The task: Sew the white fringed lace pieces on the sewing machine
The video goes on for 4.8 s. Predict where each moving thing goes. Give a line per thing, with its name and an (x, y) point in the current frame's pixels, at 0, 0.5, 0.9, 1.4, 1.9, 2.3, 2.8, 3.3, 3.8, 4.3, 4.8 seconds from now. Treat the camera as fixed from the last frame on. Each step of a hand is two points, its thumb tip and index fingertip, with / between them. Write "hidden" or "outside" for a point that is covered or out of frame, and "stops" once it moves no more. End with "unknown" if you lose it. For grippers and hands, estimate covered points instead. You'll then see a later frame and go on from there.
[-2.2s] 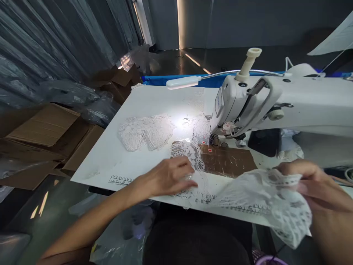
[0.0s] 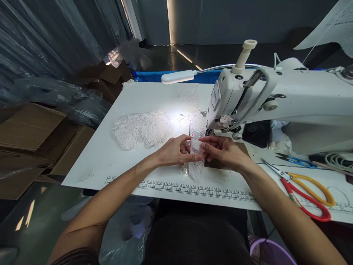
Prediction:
white fringed lace piece: (195, 156) (195, 153) (194, 154) (194, 156) (195, 157) (194, 156) (194, 157) (193, 157) (194, 159) (196, 158) (200, 150)
left hand: (200, 155)/(194, 141) (197, 151)/(192, 135) (192, 150)/(189, 137) (195, 153)/(191, 136) (192, 152)/(192, 139) (191, 151)/(191, 139) (194, 152)/(191, 138) (190, 151)/(190, 138) (199, 152)/(202, 151) (198, 154)/(200, 147) (202, 146)/(207, 139)
right hand: (201, 146)/(200, 145) (208, 151)/(201, 143) (209, 154)/(201, 144) (211, 155)/(203, 145) (211, 158)/(201, 149) (214, 157)/(203, 147) (212, 162)/(200, 158) (212, 162)/(200, 158) (212, 161)/(199, 157) (211, 161)/(199, 156) (215, 157)/(203, 148)

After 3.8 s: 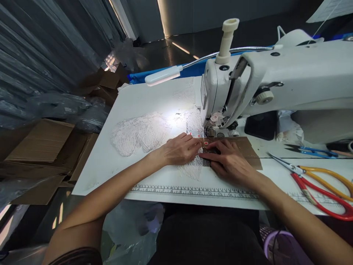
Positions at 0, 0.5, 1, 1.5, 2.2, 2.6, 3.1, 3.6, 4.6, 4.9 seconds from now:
white fringed lace piece: (194, 160) (196, 158) (199, 150) (199, 151) (200, 153) (202, 150) (197, 142) (198, 142) (197, 137) (197, 136)
left hand: (197, 153)/(201, 150) (197, 154)/(200, 146) (201, 145)/(206, 137) (202, 146)/(206, 138) (203, 146)/(206, 143) (203, 143)/(205, 137) (196, 132)/(197, 126) (200, 150)/(198, 154) (204, 152)/(205, 154) (204, 154)/(205, 155)
right hand: (212, 160)/(199, 157) (212, 160)/(199, 156) (216, 155)/(202, 147) (217, 154)/(204, 148) (215, 154)/(205, 147) (214, 149)/(205, 141) (221, 150)/(212, 138) (232, 161)/(221, 151) (213, 166)/(205, 155) (219, 149)/(208, 144)

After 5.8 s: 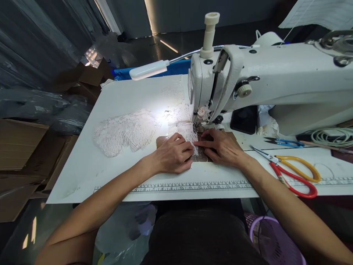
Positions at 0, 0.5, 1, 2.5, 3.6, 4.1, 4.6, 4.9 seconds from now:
white fringed lace piece: (187, 133) (183, 129) (183, 127) (182, 119) (183, 108) (183, 114) stops
white fringed lace piece: hidden hidden hidden hidden hidden (133, 135) (135, 136) (180, 154)
left hand: (193, 160)/(193, 156) (191, 159)/(192, 152) (191, 156)/(193, 144) (194, 152)/(194, 132) (191, 137)/(193, 126) (131, 121)/(131, 119) (137, 124)/(142, 124) (198, 187)/(198, 180)
right hand: (205, 148)/(194, 144) (205, 145)/(194, 142) (204, 144)/(194, 137) (212, 125)/(206, 129) unknown

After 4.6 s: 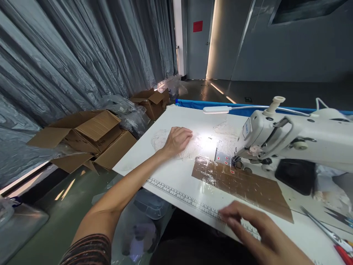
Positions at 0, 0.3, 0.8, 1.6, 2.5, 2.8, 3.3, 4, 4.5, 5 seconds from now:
white fringed lace piece: (185, 146) (219, 175) (237, 214) (240, 176) (221, 175) stops
left hand: (190, 138)/(192, 139) (231, 213)/(231, 208) (230, 200)/(222, 197) (222, 178)/(228, 172) (222, 172)/(219, 156) (220, 169)/(214, 154) (220, 168)/(212, 153) (220, 170)/(212, 154) (218, 165)/(211, 152) (217, 163)/(215, 152)
right hand: (228, 214)/(220, 203) (227, 182)/(222, 188) (246, 211)/(234, 206) (250, 176)/(257, 181) (239, 179)/(231, 168) (237, 178)/(229, 167) (240, 178)/(231, 169) (240, 188)/(227, 180) stops

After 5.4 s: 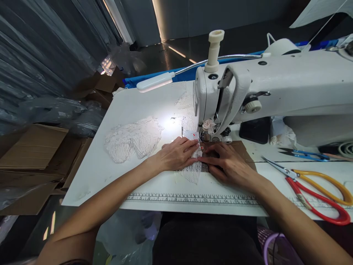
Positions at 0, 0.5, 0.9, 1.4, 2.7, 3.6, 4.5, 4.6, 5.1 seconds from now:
white fringed lace piece: (193, 162) (195, 162) (195, 157) (196, 156) (198, 152) (195, 144) stops
left hand: (198, 161)/(200, 149) (200, 161)/(200, 147) (200, 156)/(201, 143) (200, 156)/(202, 143) (199, 151)/(200, 141) (196, 157)/(195, 154) (198, 158)/(196, 155) (197, 153)/(195, 154) (201, 162)/(200, 153)
right hand: (209, 167)/(197, 160) (209, 165)/(198, 159) (209, 162)/(198, 156) (209, 161)/(198, 155) (208, 152)/(199, 145) (222, 159)/(211, 149) (202, 162)/(201, 156) (200, 163)/(200, 156) (203, 157)/(200, 160)

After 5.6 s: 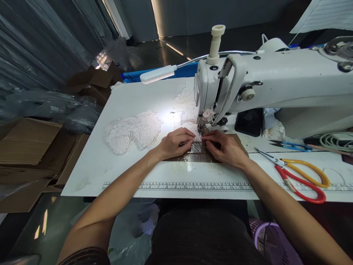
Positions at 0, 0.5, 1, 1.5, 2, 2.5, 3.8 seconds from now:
white fringed lace piece: (194, 138) (193, 135) (193, 134) (192, 134) (189, 130) (188, 127) (188, 120)
left hand: (193, 142)/(196, 143) (195, 146)/(196, 149) (196, 147)/(194, 149) (196, 149)/(195, 151) (192, 155)/(196, 149) (193, 154)/(197, 144) (196, 150)/(199, 133)
right hand: (207, 144)/(200, 142) (209, 155)/(197, 153) (210, 143)/(200, 137) (209, 145)/(199, 140) (208, 146)/(198, 141) (208, 145)/(198, 138) (217, 128)/(212, 133)

